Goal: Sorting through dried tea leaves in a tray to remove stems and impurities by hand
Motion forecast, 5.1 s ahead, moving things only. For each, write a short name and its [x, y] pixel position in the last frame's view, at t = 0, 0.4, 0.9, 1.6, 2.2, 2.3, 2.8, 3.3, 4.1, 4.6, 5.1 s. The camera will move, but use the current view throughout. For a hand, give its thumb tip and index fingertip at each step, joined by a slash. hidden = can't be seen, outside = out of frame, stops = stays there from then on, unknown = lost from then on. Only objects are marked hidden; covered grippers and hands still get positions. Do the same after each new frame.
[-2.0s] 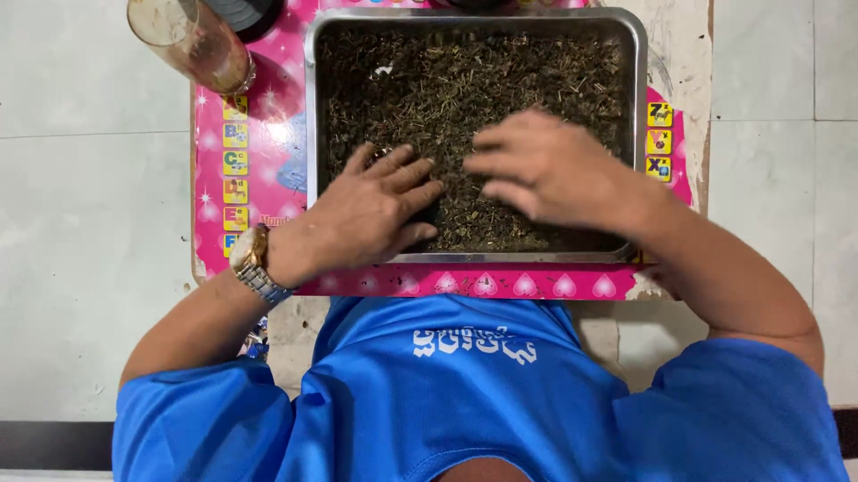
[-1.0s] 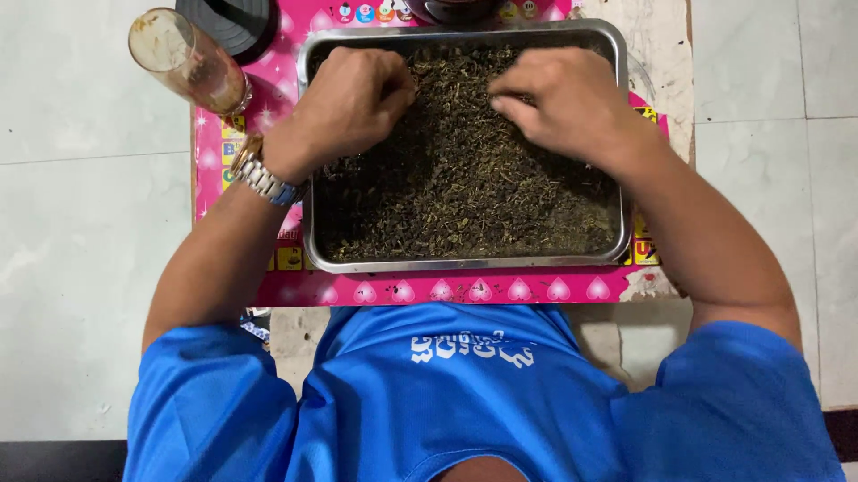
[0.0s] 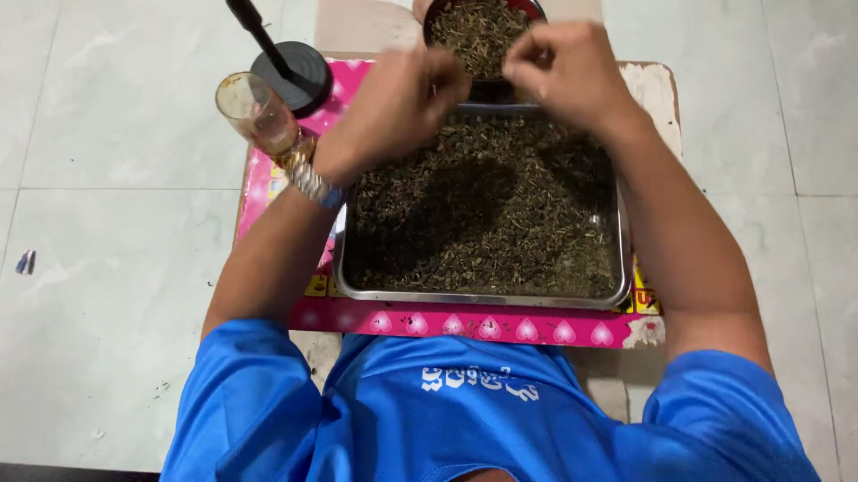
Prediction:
dried tea leaves: [483, 201] [483, 201] [475, 166] [481, 193] [477, 193] [481, 196] [486, 198] [474, 194] [476, 191] [479, 195] [481, 197]
left hand: [456, 88]/[460, 100] [440, 85]/[438, 104] [471, 183]/[472, 150] [428, 160]/[435, 150] [455, 175]/[453, 170] [459, 157]/[457, 152] [467, 53]/[460, 53] [464, 212]/[464, 192] [456, 141]/[449, 151] [449, 143]/[445, 139] [462, 158]/[466, 151]
right hand: [512, 68]/[508, 70] [524, 90]/[514, 78] [484, 180]/[478, 143] [511, 143]/[504, 128] [496, 177]/[492, 164] [494, 185]/[496, 169] [512, 184]/[513, 163] [490, 195]/[476, 178] [493, 163]/[488, 146] [501, 162]/[498, 158] [496, 161]/[500, 159]

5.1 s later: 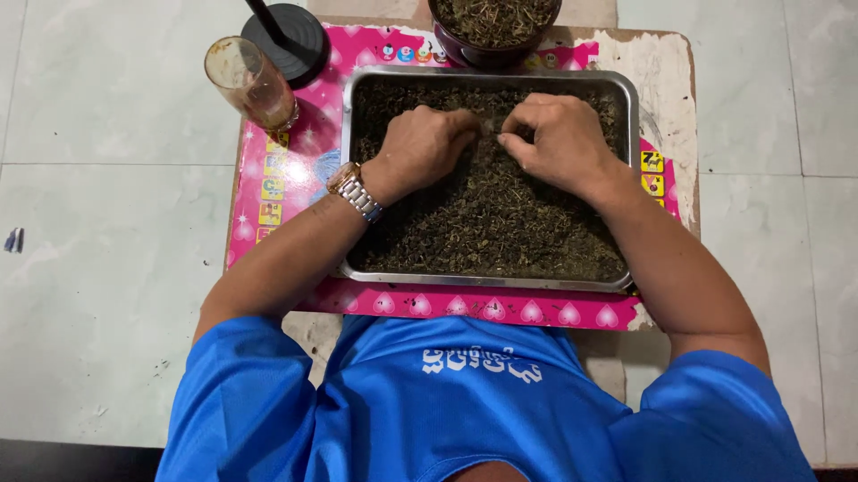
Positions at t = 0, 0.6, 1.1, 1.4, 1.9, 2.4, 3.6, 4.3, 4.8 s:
left hand: [468, 133]/[472, 125] [451, 132]/[449, 128] [455, 123]/[448, 126] [461, 121]/[460, 116] [448, 117]/[448, 108] [444, 138]/[451, 123] [459, 115]/[462, 112] [461, 120]/[463, 110] [451, 124]/[450, 114]
right hand: [504, 136]/[508, 134] [522, 26]/[513, 29] [455, 119]/[457, 107] [464, 119]/[466, 123] [513, 9]/[529, 25] [482, 125]/[484, 115] [473, 122]/[472, 116] [464, 123]/[469, 114] [487, 29]/outside

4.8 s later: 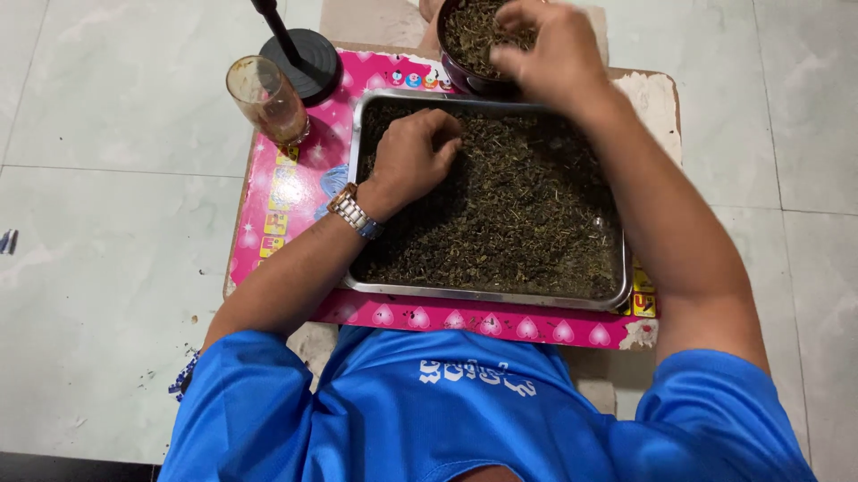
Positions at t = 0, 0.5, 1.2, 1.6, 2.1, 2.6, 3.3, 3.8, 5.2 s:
dried tea leaves: [488, 198] [480, 181] [479, 178] [478, 180] [484, 185] [483, 188] [486, 196] stops
left hand: [456, 144]/[456, 135] [475, 179]/[477, 157] [461, 156]/[458, 144] [472, 194]/[482, 152] [464, 143]/[467, 134] [463, 192]/[468, 179] [469, 147]/[469, 143] [453, 149]/[459, 144] [458, 159]/[455, 151]
right hand: [494, 60]/[497, 25] [485, 182]/[477, 160] [484, 155]/[479, 141] [478, 179]/[474, 165] [491, 139]/[483, 137] [491, 158]/[485, 152] [516, 105]/[509, 96] unknown

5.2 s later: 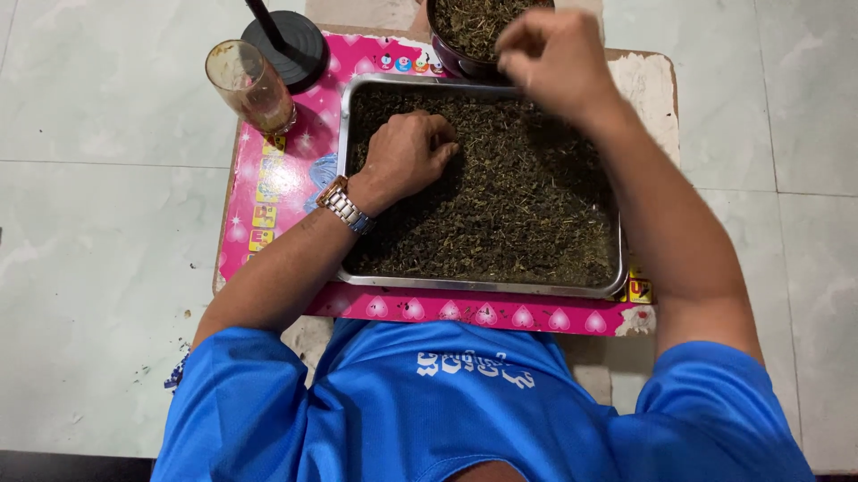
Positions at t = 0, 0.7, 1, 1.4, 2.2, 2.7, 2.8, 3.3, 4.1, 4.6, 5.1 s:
left hand: [452, 148]/[449, 140] [453, 146]/[449, 139] [596, 237]/[611, 201] [660, 251]/[673, 227] [602, 224]/[586, 211] [467, 197]/[463, 156] [479, 187]/[480, 160] [483, 170]/[481, 158] [469, 167]/[469, 160] [468, 144]/[465, 140] [469, 163]/[466, 157]
right hand: [507, 64]/[499, 54] [525, 136]/[520, 122] [458, 124]/[479, 140] [419, 139]/[442, 150] [394, 293]/[414, 292] [503, 180]/[516, 152] [489, 172]/[496, 146] [498, 162]/[491, 148] [488, 164]/[482, 157] [490, 134]/[491, 136] [486, 159]/[483, 153]

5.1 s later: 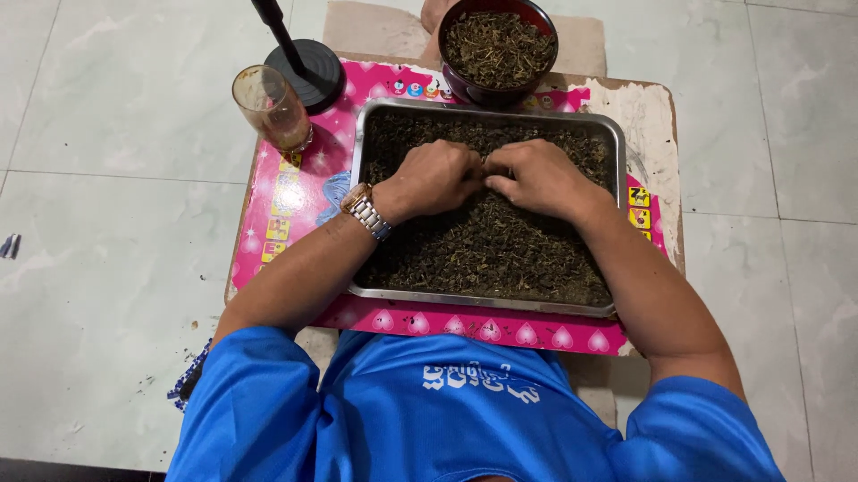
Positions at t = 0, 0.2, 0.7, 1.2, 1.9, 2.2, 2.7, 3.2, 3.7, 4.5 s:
left hand: [473, 182]/[470, 177] [473, 167]/[468, 165] [479, 141]/[483, 141] [508, 66]/[509, 77] [474, 186]/[478, 180] [478, 165]/[479, 164] [475, 161]/[472, 158] [479, 180]/[476, 172] [478, 167]/[481, 160] [470, 160]/[472, 156]
right hand: [490, 179]/[487, 174] [487, 167]/[485, 165] [491, 174]/[487, 165] [496, 161]/[503, 151] [486, 181]/[485, 173] [488, 163]/[486, 159] [493, 161]/[489, 151] [482, 170]/[484, 171] [487, 158]/[489, 161] [523, 44]/[519, 48]

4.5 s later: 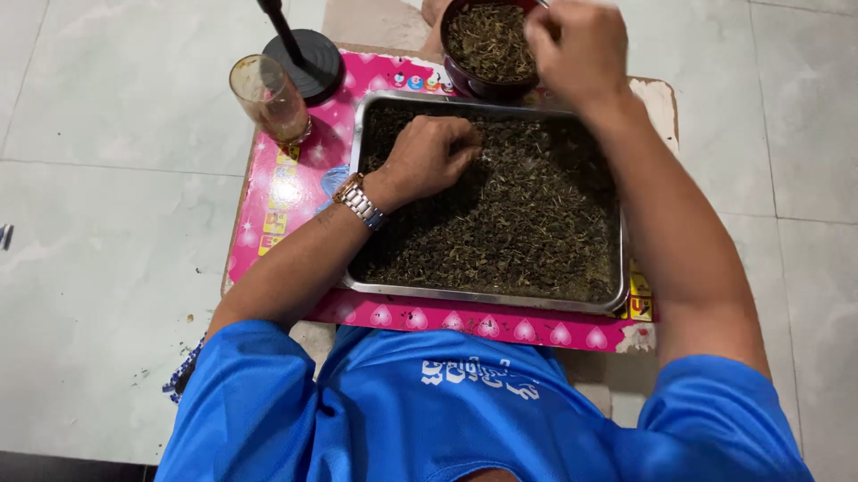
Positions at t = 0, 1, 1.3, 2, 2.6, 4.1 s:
left hand: [471, 152]/[473, 148] [458, 157]/[456, 153] [456, 155]/[456, 153] [458, 156]/[454, 151] [476, 192]/[476, 191] [488, 158]/[489, 166]
right hand: [527, 35]/[522, 38] [544, 158]/[546, 155] [542, 151]/[543, 149] [524, 134]/[520, 131] [506, 169]/[496, 159] [495, 153]/[495, 150]

